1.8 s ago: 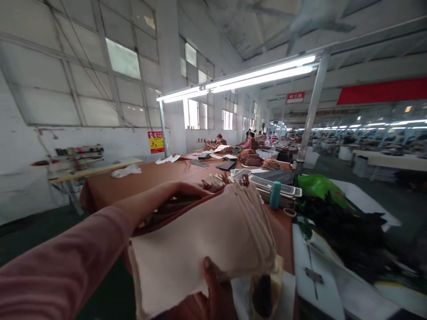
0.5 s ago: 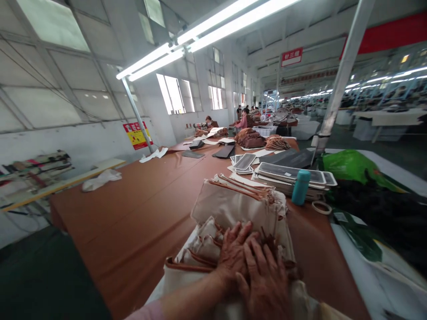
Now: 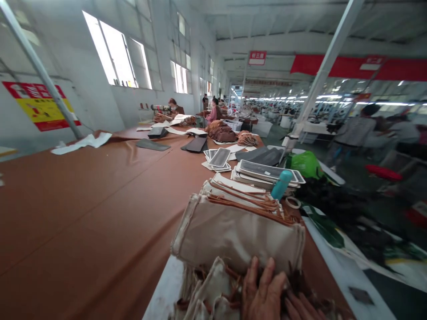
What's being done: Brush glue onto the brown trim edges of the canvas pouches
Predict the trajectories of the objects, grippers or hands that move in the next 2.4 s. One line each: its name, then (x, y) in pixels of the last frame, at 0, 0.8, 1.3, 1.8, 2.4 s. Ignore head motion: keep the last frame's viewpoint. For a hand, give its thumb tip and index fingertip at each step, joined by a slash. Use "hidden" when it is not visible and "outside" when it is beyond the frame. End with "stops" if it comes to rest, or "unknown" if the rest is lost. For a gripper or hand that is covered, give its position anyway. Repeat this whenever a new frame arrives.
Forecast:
left hand: (270, 297)/(282, 276) outside/(296, 299) outside outside outside

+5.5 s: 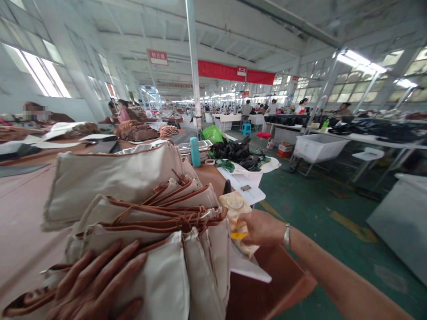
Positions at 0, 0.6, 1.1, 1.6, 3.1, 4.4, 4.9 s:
yellow glue brush: (238, 236) (271, 239) (286, 256) (296, 272) hidden hidden hidden
left hand: (134, 298)/(142, 259) (131, 316)/(142, 278) outside/(152, 295) outside/(174, 313) unknown
right hand: (243, 240)/(239, 226) (264, 242)/(260, 243) (286, 258)/(280, 250) (290, 267)/(291, 263) unknown

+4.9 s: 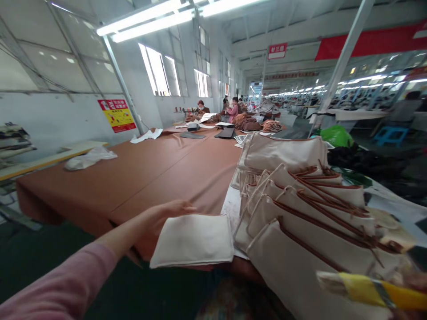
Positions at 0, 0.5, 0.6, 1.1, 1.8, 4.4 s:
yellow glue brush: hidden hidden (313, 259) (308, 244) (322, 249) hidden
canvas pouch with brown trim: (193, 240) (196, 251) (195, 253) (214, 261) (230, 283) (183, 194)
canvas pouch with brown trim: hidden hidden hidden (303, 274) (303, 274) (322, 264)
left hand: (201, 210)/(196, 214) (215, 230)/(209, 222) (214, 230)/(208, 222) (226, 234)/(223, 240) (254, 264)/(254, 264) (326, 261)/(336, 254)

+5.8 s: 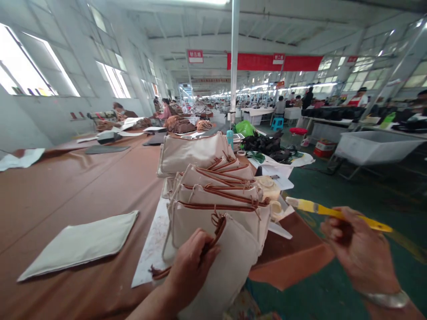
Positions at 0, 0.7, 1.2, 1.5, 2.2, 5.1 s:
yellow glue brush: (337, 214) (317, 231) (277, 238) (241, 232) (248, 214) (272, 258)
canvas pouch with brown trim: (217, 267) (187, 279) (192, 286) (192, 289) (199, 287) (145, 310)
left hand: (212, 245)/(210, 250) (179, 270)/(178, 273) (186, 270)/(192, 253) (190, 277)/(205, 271) (204, 271)/(203, 268) (151, 292)/(154, 294)
right hand: (340, 209)/(336, 213) (337, 234)/(333, 241) (278, 222)/(280, 232) (241, 217)/(245, 223) (242, 204)/(247, 209) (269, 242)/(272, 249)

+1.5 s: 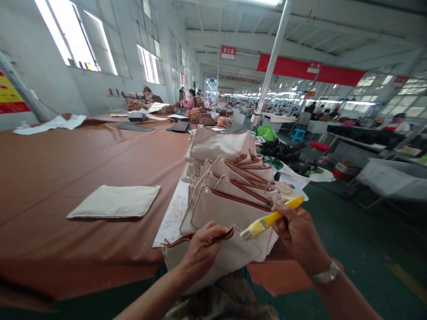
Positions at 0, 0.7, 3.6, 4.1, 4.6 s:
yellow glue brush: (274, 217) (281, 204) (299, 246) (266, 237) (232, 230)
canvas pouch with brown trim: (215, 256) (222, 257) (174, 263) stops
left hand: (218, 244)/(231, 243) (230, 243)/(230, 240) (182, 248)/(183, 251) (200, 237)/(199, 234) (197, 249)/(200, 248)
right hand: (276, 204)/(277, 211) (278, 194)/(280, 200) (298, 231)/(298, 239) (267, 230)/(268, 236) (229, 229)/(229, 231)

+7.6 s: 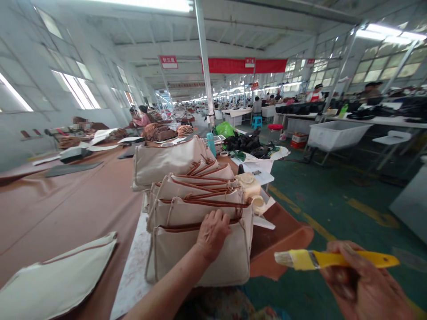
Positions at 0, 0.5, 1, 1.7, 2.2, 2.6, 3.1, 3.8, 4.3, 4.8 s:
yellow glue brush: (335, 260) (352, 274) (318, 265) (278, 221) (268, 232) (265, 248) (308, 263) (313, 213) (265, 198) (271, 208)
canvas pouch with brown trim: (200, 254) (183, 281) (183, 274) (193, 269) (181, 278) (178, 289) outside (138, 303) (159, 273) (150, 297)
left hand: (229, 230)/(226, 224) (205, 260)/(198, 264) (214, 240)/(208, 239) (225, 248)/(228, 251) (224, 275)/(225, 274) (223, 286)/(216, 287) (205, 246)/(194, 256) (154, 255)/(145, 271) (178, 246)/(174, 238) (182, 260)/(178, 260)
right hand: (338, 246)/(339, 260) (361, 260)/(352, 259) (322, 250)/(327, 269) (269, 216)/(269, 220) (263, 227)/(264, 232) (260, 246)/(262, 253) (313, 246)/(314, 257) (307, 210)/(308, 212) (260, 197)/(261, 199) (268, 208)/(269, 207)

